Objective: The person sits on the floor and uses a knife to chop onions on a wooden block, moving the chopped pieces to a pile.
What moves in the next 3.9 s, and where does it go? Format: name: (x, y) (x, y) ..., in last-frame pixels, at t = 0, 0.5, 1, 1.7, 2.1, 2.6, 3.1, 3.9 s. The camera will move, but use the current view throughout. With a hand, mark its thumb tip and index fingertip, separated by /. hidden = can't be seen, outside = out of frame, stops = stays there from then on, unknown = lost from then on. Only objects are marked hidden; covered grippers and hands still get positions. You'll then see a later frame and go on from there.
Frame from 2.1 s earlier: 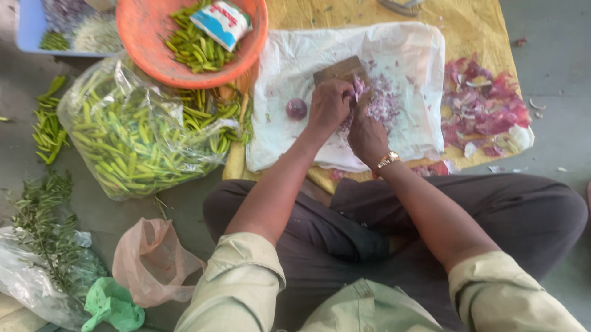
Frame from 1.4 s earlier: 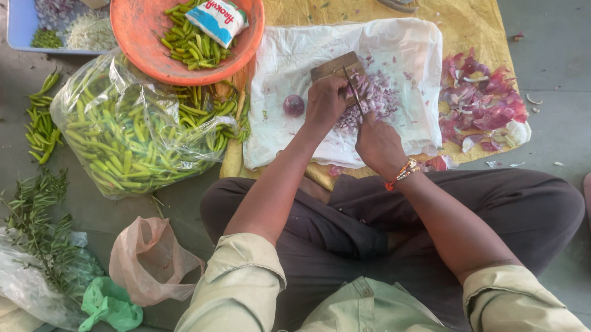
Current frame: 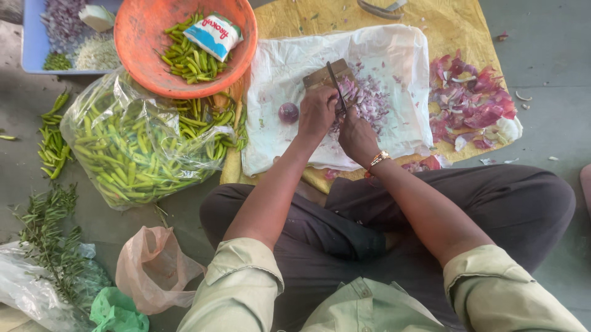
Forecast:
kitchen knife with dark blade: (337, 89) (336, 89) (340, 91) (345, 108) (343, 100) (348, 101) (349, 94) (355, 98)
cut piece of red onion: (335, 99) (334, 98) (331, 103) (346, 114) (340, 105) (346, 105) (346, 101) (349, 101)
left hand: (336, 97)/(335, 91) (332, 101)/(334, 91) (334, 100)/(334, 93) (343, 113)/(341, 107) (340, 111)/(341, 107) (343, 111)/(344, 105) stops
right hand: (342, 119)/(351, 115) (345, 121)/(352, 115) (352, 121)/(358, 111) (346, 127)/(348, 103) (349, 115)/(358, 96) (346, 117)/(358, 105) (346, 110)/(355, 110) (348, 111)/(357, 111)

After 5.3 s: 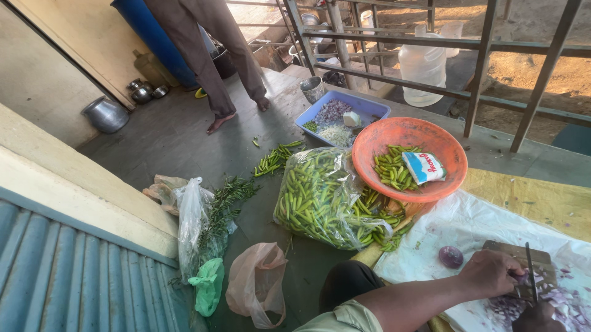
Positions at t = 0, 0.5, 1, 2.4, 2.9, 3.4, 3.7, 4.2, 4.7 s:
kitchen knife with dark blade: (531, 273) (532, 273) (528, 273) (530, 259) (538, 269) (534, 268) (530, 266) (526, 264) (533, 266)
cut piece of red onion: (522, 277) (520, 276) (520, 276) (516, 262) (512, 270) (514, 265) stops
left hand: (514, 283)/(517, 275) (513, 282)/(516, 276) (513, 281)/(517, 276) (513, 262)/(511, 259) (507, 269)/(513, 265) (508, 267)/(512, 265) stops
right hand: (524, 292)/(531, 294) (522, 295)/(529, 294) (526, 289)/(536, 298) (523, 295)/(538, 301) (535, 304)/(545, 312) (530, 302)/(542, 307) (530, 303)/(544, 302) (525, 310)/(536, 305) (531, 310)/(543, 306)

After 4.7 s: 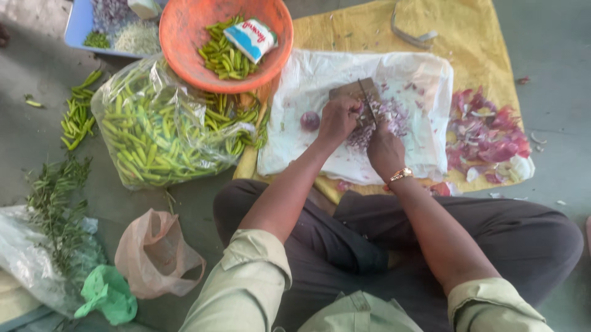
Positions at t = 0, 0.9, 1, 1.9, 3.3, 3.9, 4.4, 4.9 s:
kitchen knife with dark blade: (368, 103) (371, 103) (367, 111) (363, 109) (358, 118) (367, 128) (365, 124) (373, 117)
cut piece of red onion: (357, 110) (355, 112) (354, 117) (355, 117) (351, 113) (360, 125) (359, 129) (363, 121)
left hand: (355, 118)/(356, 112) (353, 117)/(356, 111) (353, 116)/(356, 111) (355, 115)/(356, 111) (352, 112)/(351, 110) (363, 132)/(358, 126) (359, 135)/(358, 131) (366, 125)/(366, 124)
right hand: (375, 139)/(381, 131) (375, 135)/(384, 134) (372, 139)/(381, 137) (361, 140)/(367, 142) (355, 144)/(358, 151) (357, 177)/(360, 166) (364, 143)/(372, 145) (375, 149)/(380, 138)

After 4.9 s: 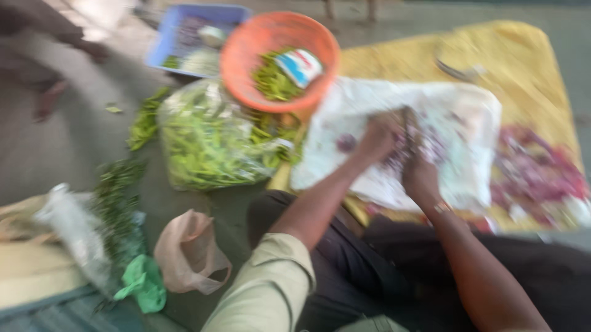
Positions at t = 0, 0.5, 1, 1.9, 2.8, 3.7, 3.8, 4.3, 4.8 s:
kitchen knife with dark blade: (408, 132) (403, 135) (400, 119) (398, 122) (398, 137) (394, 127) (392, 130) (393, 125) (399, 127)
right hand: (408, 165)/(414, 154) (402, 162)/(411, 163) (402, 150)/(409, 149) (397, 151)/(400, 149) (399, 166)/(408, 169) (398, 157)/(404, 154) (397, 159)/(404, 159) (394, 159)/(404, 152) (404, 158)/(404, 163)

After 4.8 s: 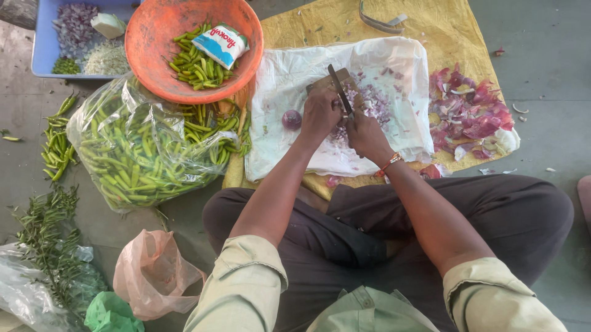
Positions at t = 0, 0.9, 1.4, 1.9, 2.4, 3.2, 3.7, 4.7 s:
kitchen knife with dark blade: (340, 90) (337, 95) (336, 92) (339, 93) (342, 94) (335, 95) (348, 110) (357, 101)
cut piece of red onion: (337, 103) (335, 103) (337, 101) (339, 103) (336, 103) (328, 97) (328, 95) (335, 96)
left hand: (337, 104)/(336, 103) (333, 103)/(332, 105) (332, 97)/(332, 100) (336, 100)/(337, 97) (339, 108)/(335, 98) (328, 98)/(327, 97) (325, 100)/(326, 97) (333, 100)/(336, 96)
right hand: (352, 122)/(353, 126) (341, 129)/(348, 127) (337, 127)/(346, 127) (349, 123)/(355, 123) (348, 122)/(355, 123) (346, 128)/(353, 121) (356, 141)/(365, 143) (366, 132)/(376, 134)

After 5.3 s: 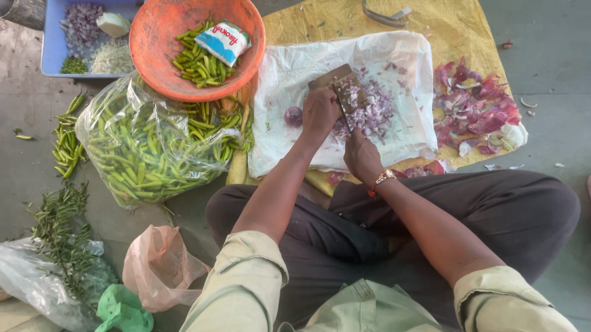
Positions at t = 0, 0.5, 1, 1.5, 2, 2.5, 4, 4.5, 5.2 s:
kitchen knife with dark blade: (343, 109) (359, 110) (358, 103) (345, 100) (339, 98) (346, 102) (349, 106) (339, 104) (344, 109)
right hand: (346, 142)/(353, 140) (372, 137)/(381, 136) (368, 130)/(378, 134) (351, 127)/(359, 131) (350, 128)/(358, 128) (351, 125)/(360, 122) (354, 137)/(360, 142) (344, 132)/(352, 133) (351, 138)/(358, 135)

